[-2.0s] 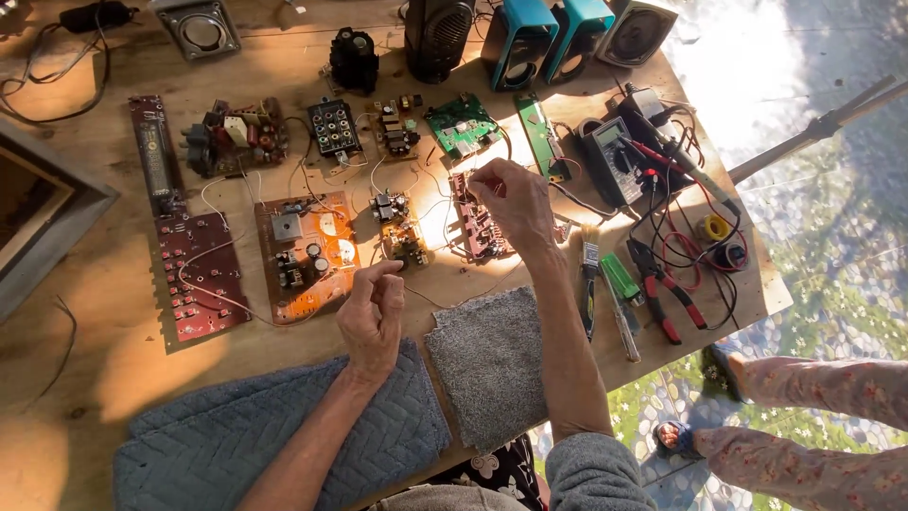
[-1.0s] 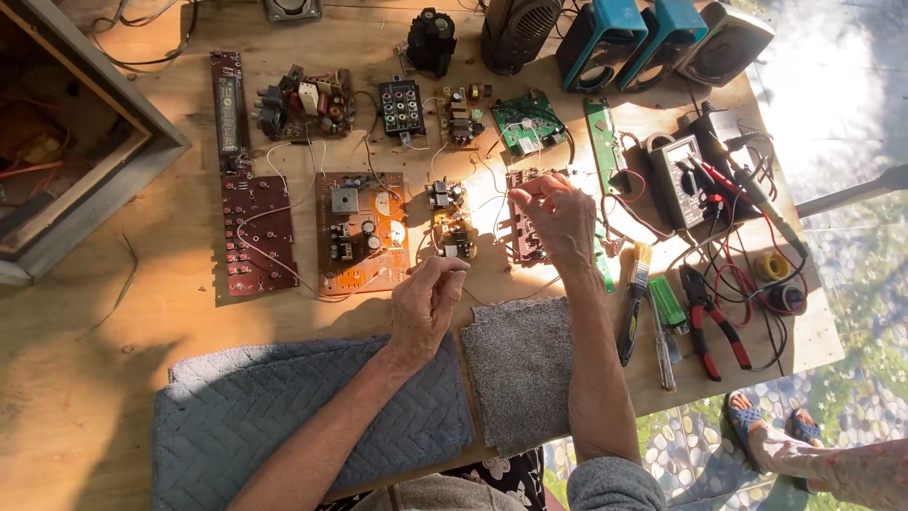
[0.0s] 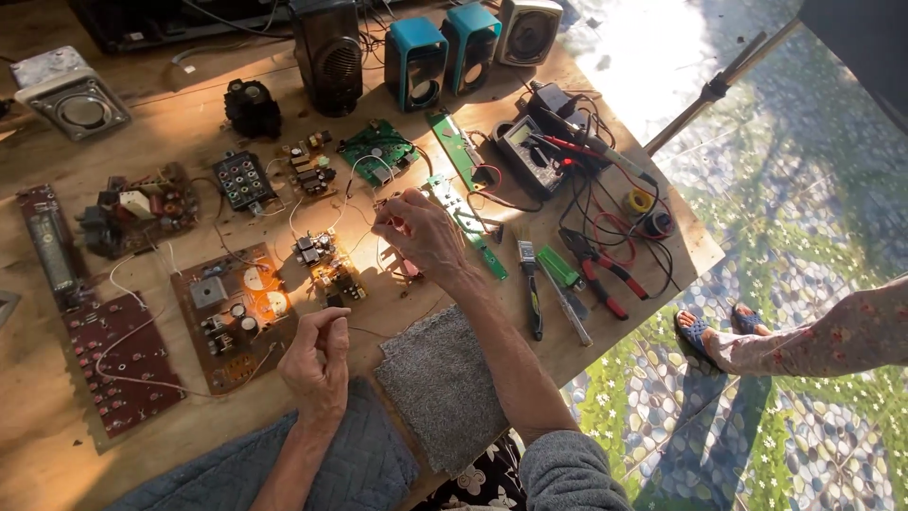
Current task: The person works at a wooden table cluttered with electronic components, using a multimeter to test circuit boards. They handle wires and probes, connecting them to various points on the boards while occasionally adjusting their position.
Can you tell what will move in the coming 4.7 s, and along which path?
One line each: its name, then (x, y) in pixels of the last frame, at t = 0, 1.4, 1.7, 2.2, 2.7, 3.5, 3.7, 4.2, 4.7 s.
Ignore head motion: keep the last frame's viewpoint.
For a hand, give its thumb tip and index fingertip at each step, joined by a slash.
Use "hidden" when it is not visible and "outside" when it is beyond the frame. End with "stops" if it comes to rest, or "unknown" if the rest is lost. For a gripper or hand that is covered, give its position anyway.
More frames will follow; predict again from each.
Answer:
left hand: (341, 326)/(345, 314) (342, 323)/(346, 313) (343, 323)/(345, 311) (341, 323)/(343, 313) (339, 323)/(341, 312) (335, 320)/(343, 316) (334, 319)/(342, 314) (354, 322)/(352, 315) (350, 327)/(352, 341)
right hand: (378, 229)/(381, 223) (381, 235)/(385, 228) (383, 233)/(387, 226) (385, 234)/(387, 227) (383, 234)/(386, 227) (383, 235)/(382, 230) (380, 235)/(382, 233) (351, 250)/(351, 246) (346, 254)/(366, 258)

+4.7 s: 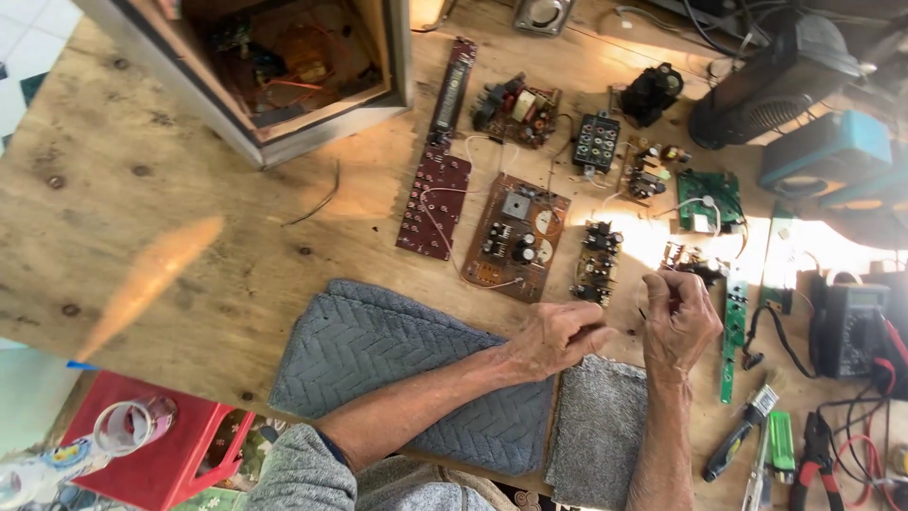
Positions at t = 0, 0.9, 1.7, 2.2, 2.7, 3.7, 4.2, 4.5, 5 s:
short thin white wire: hidden (626, 283) (663, 280) (687, 278) (687, 278) (687, 278) (687, 278) (687, 278) (682, 273)
left hand: (609, 329)/(594, 336) (616, 335)/(597, 342) (578, 314)/(587, 291) (586, 312)/(595, 290) (604, 311)/(610, 301) stops
right hand: (647, 269)/(654, 283) (613, 276)/(620, 272) (643, 292)/(643, 294) (593, 328)/(599, 327) (587, 334)/(598, 330) (607, 338)/(614, 340) (687, 299)/(686, 304) (740, 289)/(743, 293) (698, 292)/(703, 289)

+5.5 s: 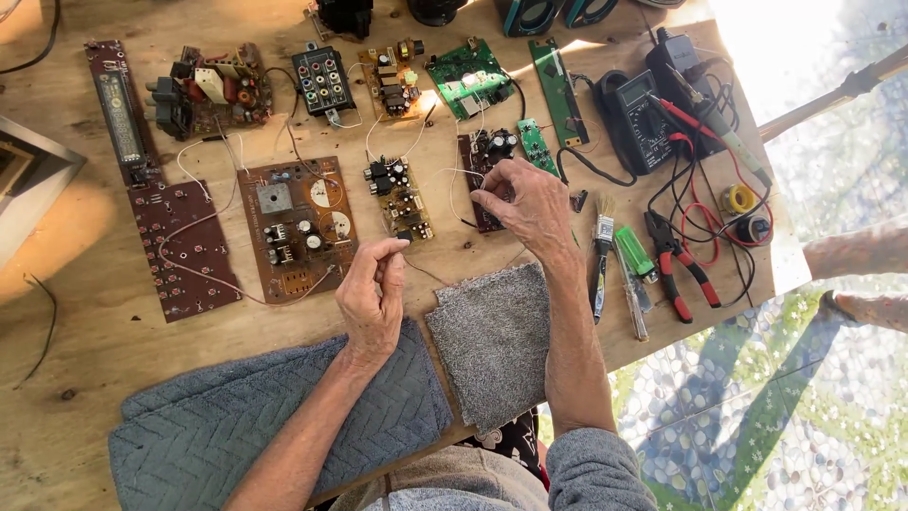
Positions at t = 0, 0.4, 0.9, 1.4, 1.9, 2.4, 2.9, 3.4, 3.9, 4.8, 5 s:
short thin white wire: (464, 172) (464, 176) (464, 179) (465, 178) (462, 194) stops

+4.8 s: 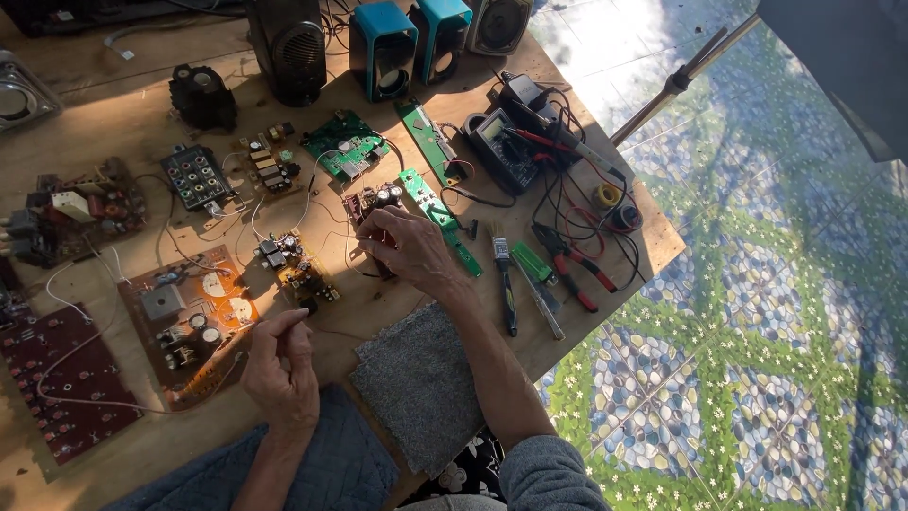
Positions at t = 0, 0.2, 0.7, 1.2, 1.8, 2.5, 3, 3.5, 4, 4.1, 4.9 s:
right hand: (363, 242)/(364, 235) (363, 242)/(362, 236) (359, 243)/(361, 238) (359, 240)/(361, 237) (356, 235)/(355, 229) (427, 180)/(420, 186) (432, 185)/(429, 192) (430, 190)/(427, 193) (460, 185)/(459, 181) (462, 183)/(462, 179) (443, 211)/(452, 214)

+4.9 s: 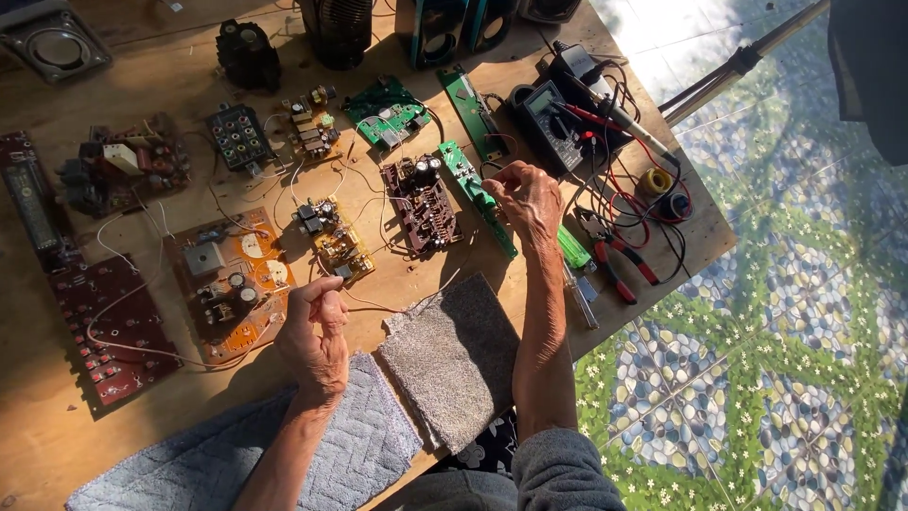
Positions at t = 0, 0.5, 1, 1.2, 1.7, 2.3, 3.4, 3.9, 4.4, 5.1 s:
dark brown circuit board with capacitors: (421, 204) (421, 204) (421, 204) (421, 204) (421, 204) (421, 204) (398, 214) stops
right hand: (484, 181)/(492, 185) (486, 184)/(494, 185) (487, 189)/(492, 182) (483, 190)/(488, 184) (464, 202)/(475, 198) (456, 202)/(472, 187) (406, 201)/(397, 162) (459, 188)/(471, 174) (457, 193)/(476, 169) (452, 191)/(468, 173)

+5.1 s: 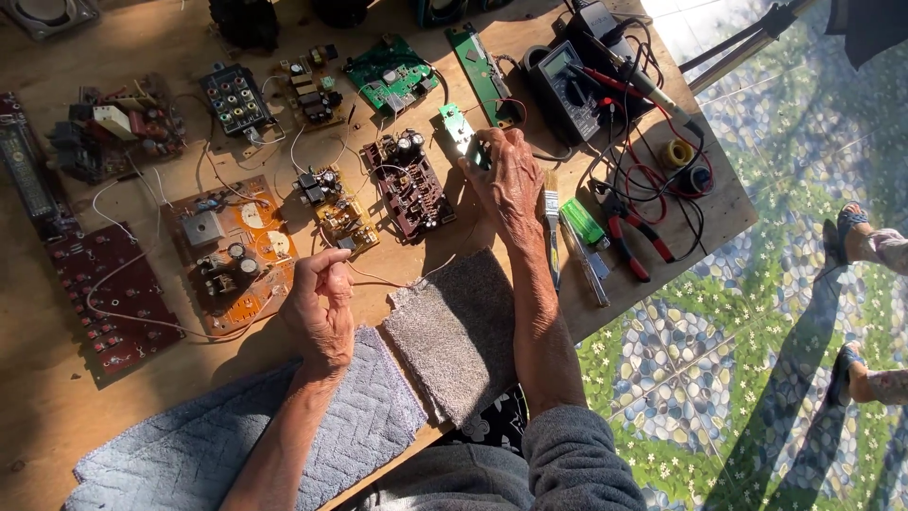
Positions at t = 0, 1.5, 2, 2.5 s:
right hand: (461, 164)/(477, 145) (523, 118)/(518, 112) (497, 129)/(497, 131) (496, 133)/(492, 136)

